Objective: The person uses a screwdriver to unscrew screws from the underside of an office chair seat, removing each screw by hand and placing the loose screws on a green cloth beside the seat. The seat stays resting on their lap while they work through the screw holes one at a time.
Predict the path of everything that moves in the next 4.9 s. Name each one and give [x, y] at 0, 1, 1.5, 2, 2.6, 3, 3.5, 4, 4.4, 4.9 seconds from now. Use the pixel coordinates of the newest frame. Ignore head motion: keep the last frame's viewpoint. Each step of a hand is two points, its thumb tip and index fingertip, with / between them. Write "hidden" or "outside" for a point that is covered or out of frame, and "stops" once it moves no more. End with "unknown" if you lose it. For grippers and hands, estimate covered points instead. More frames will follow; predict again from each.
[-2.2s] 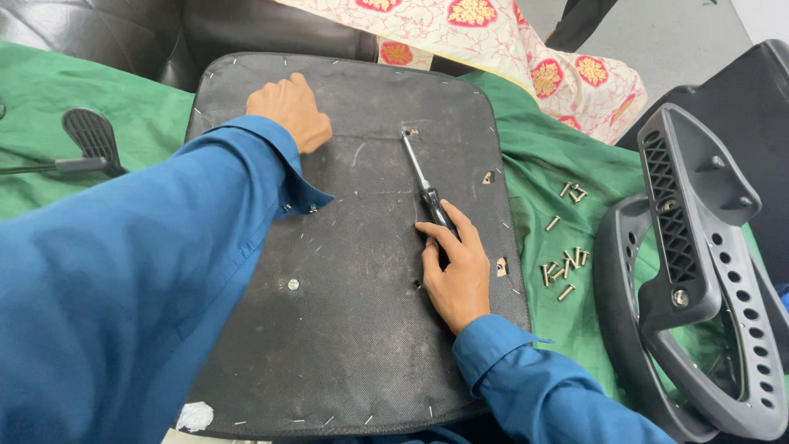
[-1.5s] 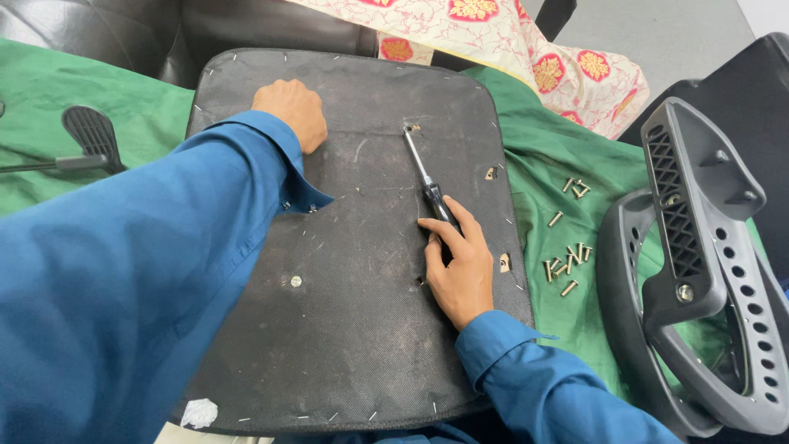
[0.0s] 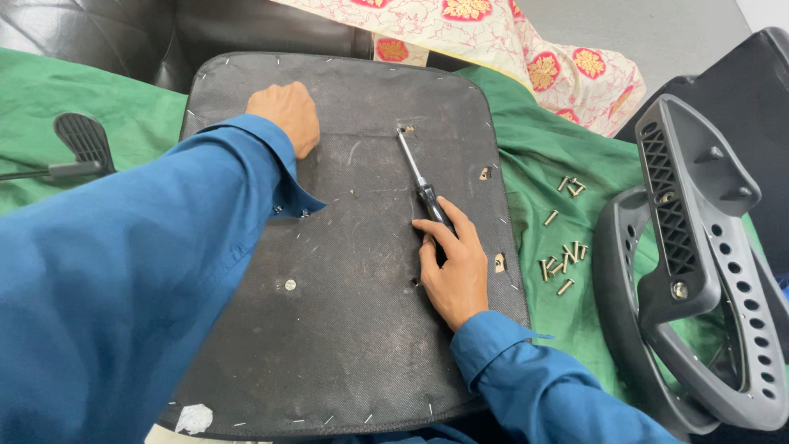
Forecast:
left hand: [300, 128]/[291, 126] [312, 113]/[290, 122] [299, 117]/[294, 115] [302, 125]/[293, 125] [306, 119]/[295, 117] [321, 112]/[287, 113] [302, 113]/[296, 118] [300, 125]/[293, 126] [309, 107]/[286, 110] [317, 87]/[299, 96]

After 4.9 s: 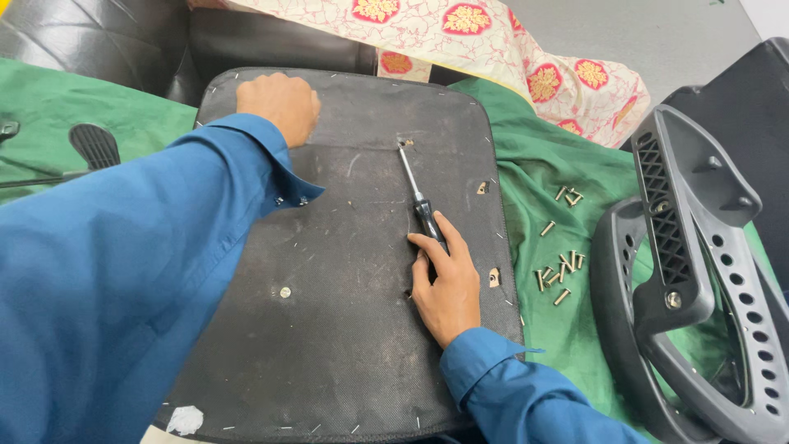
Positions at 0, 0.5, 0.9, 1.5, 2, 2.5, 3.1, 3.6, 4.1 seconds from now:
black-handled screwdriver: [422, 203] [422, 203] [422, 203] [422, 203] [422, 203] [422, 203] [406, 203] [362, 196] [302, 174]
silver screw: hidden [406, 197] [439, 235] [385, 276] [450, 236] hidden hidden hidden hidden
left hand: [313, 104]/[296, 113] [398, 202]/[394, 192] [433, 229]/[425, 226] [320, 227]/[313, 209] [255, 252]/[203, 210] [256, 251]/[203, 213] [250, 253]/[198, 215] [249, 258]/[196, 218] [240, 224]/[185, 180]
right hand: [420, 255]/[414, 237] [427, 250]/[438, 215] [440, 248]/[442, 229] [404, 269]/[408, 251] [454, 252]/[459, 247] [519, 248]/[529, 241] [417, 254]/[436, 222] [384, 177]/[396, 138] [294, 138]/[317, 79]

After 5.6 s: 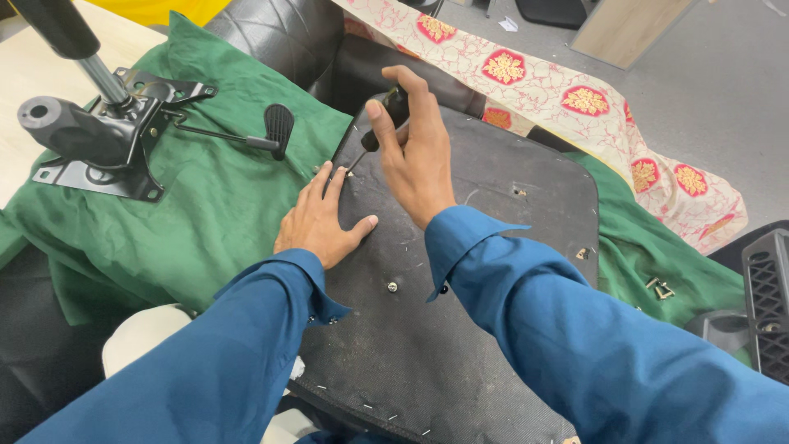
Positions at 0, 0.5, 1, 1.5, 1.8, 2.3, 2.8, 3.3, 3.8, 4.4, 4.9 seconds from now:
black-handled screwdriver: [371, 139] [362, 138] [360, 140] [362, 143] [370, 138] [372, 140] [372, 140] [373, 142] [374, 142] [374, 144] [410, 158]
right hand: [372, 109]/[389, 73] [367, 100]/[367, 63] [360, 100]/[366, 69] [371, 94]/[383, 73] [380, 93]/[389, 71] [393, 102]/[397, 72] [391, 102]/[399, 75] [397, 103]/[407, 75] [395, 106]/[405, 78] [403, 116]/[409, 86] [441, 157]/[446, 136]

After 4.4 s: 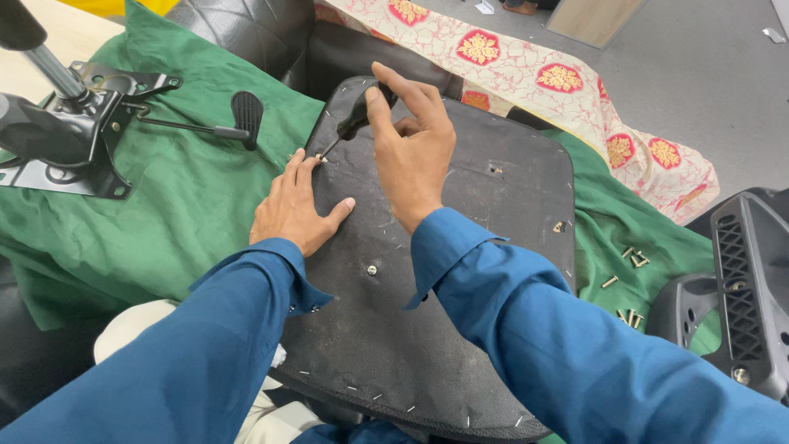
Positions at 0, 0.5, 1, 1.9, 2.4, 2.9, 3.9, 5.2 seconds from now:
black-handled screwdriver: [348, 128] [385, 143] [453, 214] stops
left hand: [349, 204]/[311, 157] [347, 204]/[308, 154] [317, 164]/[314, 157] [323, 153]/[302, 155] stops
right hand: [374, 98]/[378, 66] [415, 139]/[419, 118] [459, 251]/[474, 241] [452, 259]/[455, 250] stops

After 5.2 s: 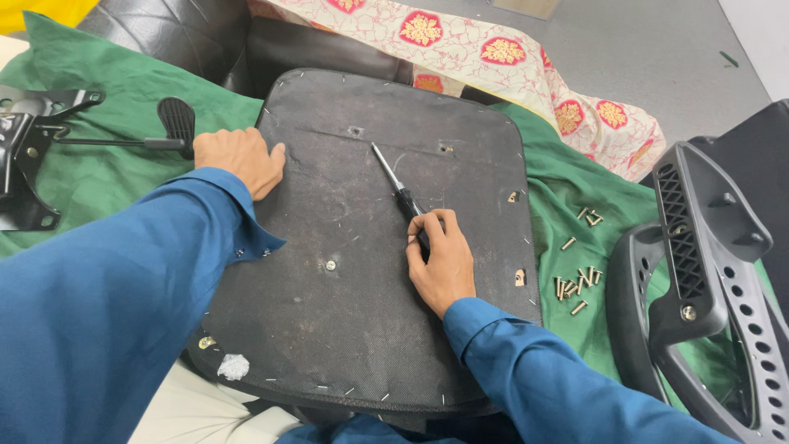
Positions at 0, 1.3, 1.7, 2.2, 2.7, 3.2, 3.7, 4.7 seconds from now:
right hand: [412, 241]/[414, 232] [407, 242]/[416, 207] stops

